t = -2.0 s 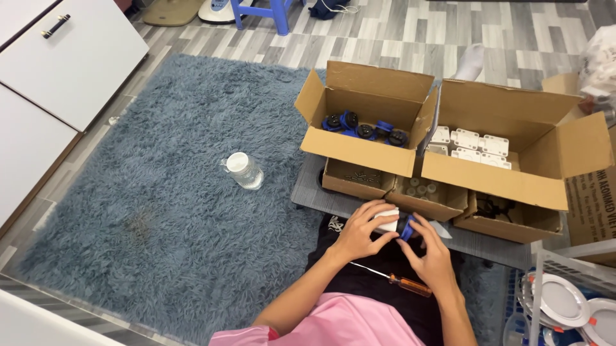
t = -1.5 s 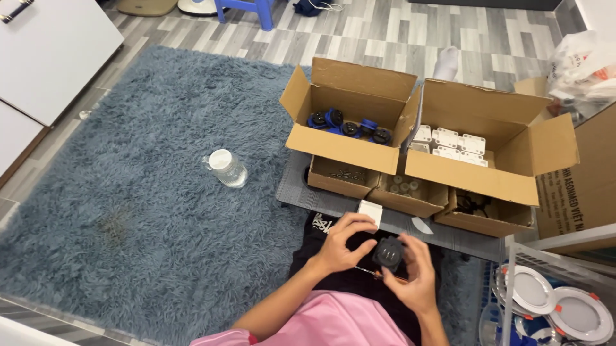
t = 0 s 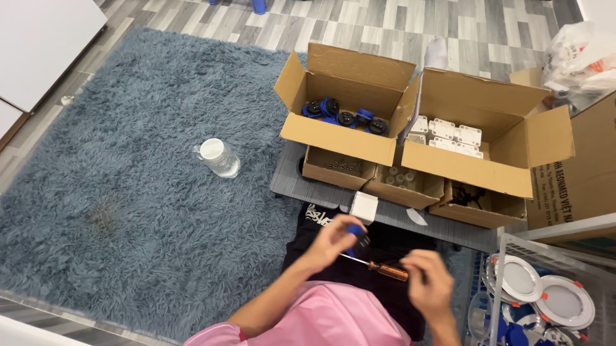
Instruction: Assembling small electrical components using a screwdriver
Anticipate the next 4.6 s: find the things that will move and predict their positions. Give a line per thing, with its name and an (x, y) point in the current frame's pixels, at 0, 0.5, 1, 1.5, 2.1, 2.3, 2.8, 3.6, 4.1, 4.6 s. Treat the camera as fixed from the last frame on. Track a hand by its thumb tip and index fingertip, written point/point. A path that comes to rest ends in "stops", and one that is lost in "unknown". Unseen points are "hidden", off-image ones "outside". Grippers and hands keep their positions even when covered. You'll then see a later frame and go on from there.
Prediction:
blue and black socket with flip lid: (355, 237) (345, 229) (343, 227) (345, 229) (335, 225) (337, 223) (345, 220) (350, 216) stops
orange-handled screwdriver: (378, 267) (378, 267) (378, 267) (376, 263) (381, 252) (392, 244) (391, 231) (385, 231) (385, 232) (394, 229)
left hand: (356, 237)/(360, 226) (333, 218)/(350, 216) (329, 209)/(351, 216) (344, 242)/(355, 216) (334, 227)/(346, 213) (338, 231)/(345, 212) (361, 230)/(353, 211) (367, 223)/(362, 207) (368, 224)/(366, 208) (366, 227)/(366, 216)
right hand: (408, 263)/(405, 262) (497, 210)/(495, 207) (395, 248)/(391, 239) (355, 269)/(354, 257) (388, 266)/(379, 254) (399, 259)/(387, 246) (400, 249)/(389, 229) (399, 252)/(387, 236) (398, 251)/(389, 237) (402, 240)/(389, 232)

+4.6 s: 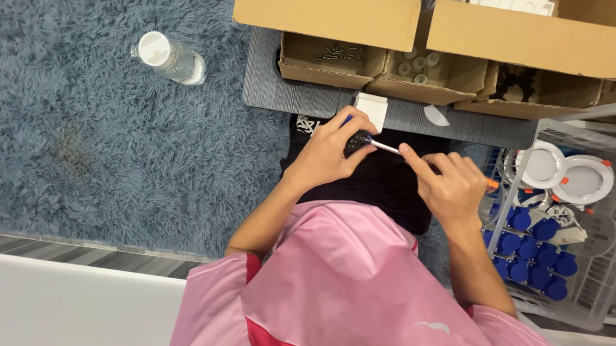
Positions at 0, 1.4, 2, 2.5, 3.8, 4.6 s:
blue and black socket with flip lid: (356, 140) (379, 52) (390, 42) (393, 42) (351, 125) (347, 128)
orange-handled screwdriver: (414, 157) (294, 182) (284, 192) (285, 195) (388, 145) (384, 151)
left hand: (373, 147)/(373, 134) (354, 60)/(389, 50) (367, 43)/(400, 40) (364, 46)/(401, 42) (368, 125)/(369, 111) (364, 131)/(364, 121)
right hand: (420, 156)/(403, 147) (291, 173)/(294, 156) (276, 193)/(277, 174) (279, 197)/(280, 179) (405, 153)/(390, 140) (387, 155)/(378, 138)

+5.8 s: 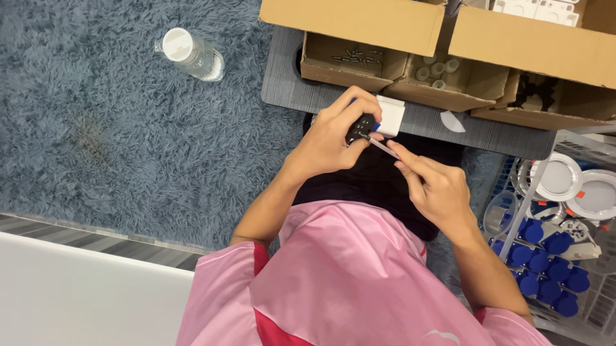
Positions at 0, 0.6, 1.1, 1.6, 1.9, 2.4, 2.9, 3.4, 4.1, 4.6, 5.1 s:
blue and black socket with flip lid: (362, 128) (351, 128) (341, 130) (363, 146) (383, 163) (385, 168) (390, 172) (387, 169) (391, 175) (393, 166) (390, 160)
orange-handled screwdriver: (396, 157) (403, 158) (374, 188) (405, 201) stops
left hand: (377, 132)/(378, 122) (373, 138)/(366, 115) (355, 139)/(358, 115) (346, 128)/(381, 126) (371, 150)/(398, 144) (371, 144)/(396, 162) (380, 149)/(400, 176) (376, 152)/(395, 161) (385, 153)/(404, 172) (390, 168)/(407, 140) (400, 181)/(404, 141)
right hand: (400, 162)/(390, 146) (406, 164)/(401, 153) (375, 192)/(374, 187) (373, 172)/(395, 141) (366, 173)/(391, 138) (393, 178)/(398, 153) (431, 143)/(409, 150) (368, 186)/(405, 148) (381, 203)/(418, 158) (374, 188)/(415, 152) (404, 168)/(412, 146)

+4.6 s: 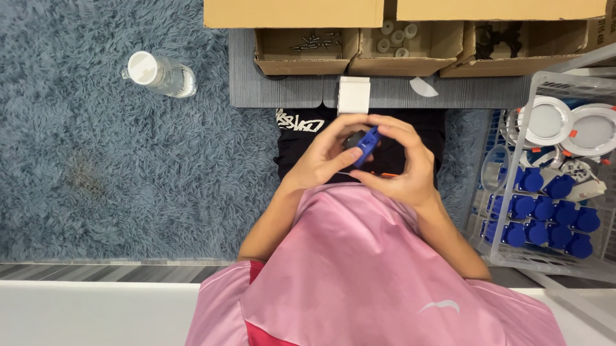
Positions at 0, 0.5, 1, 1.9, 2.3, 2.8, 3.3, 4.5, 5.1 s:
blue and black socket with flip lid: (363, 146) (359, 140) (364, 135) (363, 132) (366, 135) (360, 136) outside outside outside
white plastic socket housing: (353, 95) (353, 95) (353, 95) (353, 95) (353, 95) (353, 95) (353, 95) (351, 103) (374, 127)
left hand: (361, 148)/(373, 117) (372, 159)/(366, 119) (369, 154)/(363, 116) (356, 147)/(353, 113) (361, 155)/(353, 122) (365, 152)/(361, 115) (323, 16)/outside (361, 120)/(368, 97) (380, 159)/(354, 119)
right hand: (348, 171)/(379, 127) (377, 145)/(380, 121) (386, 143)/(386, 117) (375, 144)/(384, 133) (384, 147)/(391, 118) (377, 150)/(381, 125) (375, 150)/(373, 134) (376, 137)/(374, 125) (385, 141)/(399, 98)

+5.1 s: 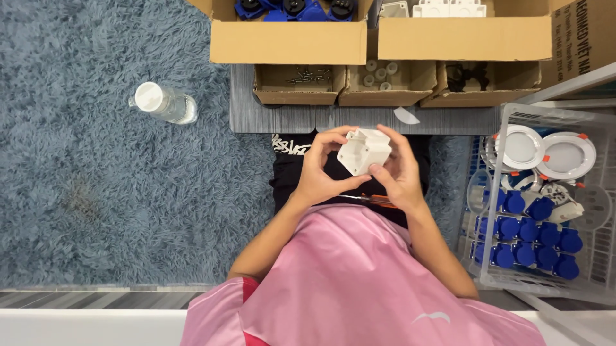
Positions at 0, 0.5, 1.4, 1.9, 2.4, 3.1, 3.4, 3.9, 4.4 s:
white plastic socket housing: (364, 151) (370, 152) (362, 157) (357, 157) (350, 160) (353, 164) (355, 164) (358, 160) (362, 149)
left hand: (369, 179)/(346, 143) (345, 165)/(353, 129) (335, 165)/(347, 131) (353, 178)/(343, 131) (361, 193)/(327, 129) (366, 189)/(337, 143) (367, 188)/(339, 143) (366, 182)/(344, 139) (361, 181)/(342, 128)
right hand: (375, 164)/(386, 125) (365, 172)/(399, 130) (358, 171)/(377, 152) (359, 169)/(378, 151) (353, 188)/(374, 149) (360, 191)/(375, 146) (360, 187)/(376, 145) (368, 177)/(387, 146) (366, 167)/(382, 148)

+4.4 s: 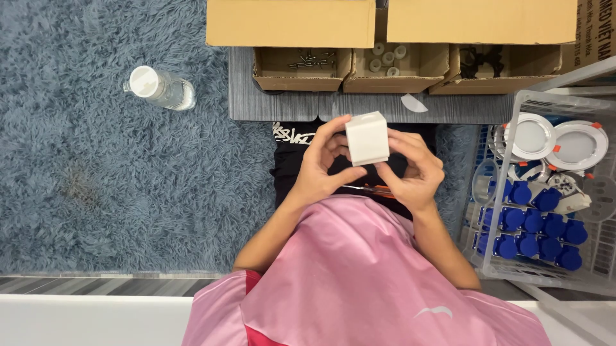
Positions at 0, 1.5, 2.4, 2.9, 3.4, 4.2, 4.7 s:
white plastic socket housing: (367, 138) (357, 132) (419, 86) outside outside outside outside
left hand: (366, 172)/(346, 115) (343, 147)/(340, 113) (354, 141)/(356, 112) (354, 135)/(354, 118) stops
right hand: (372, 157)/(389, 138) (371, 159)/(375, 147) (421, 114)/(450, 66) outside outside outside (582, 205)/(593, 213)

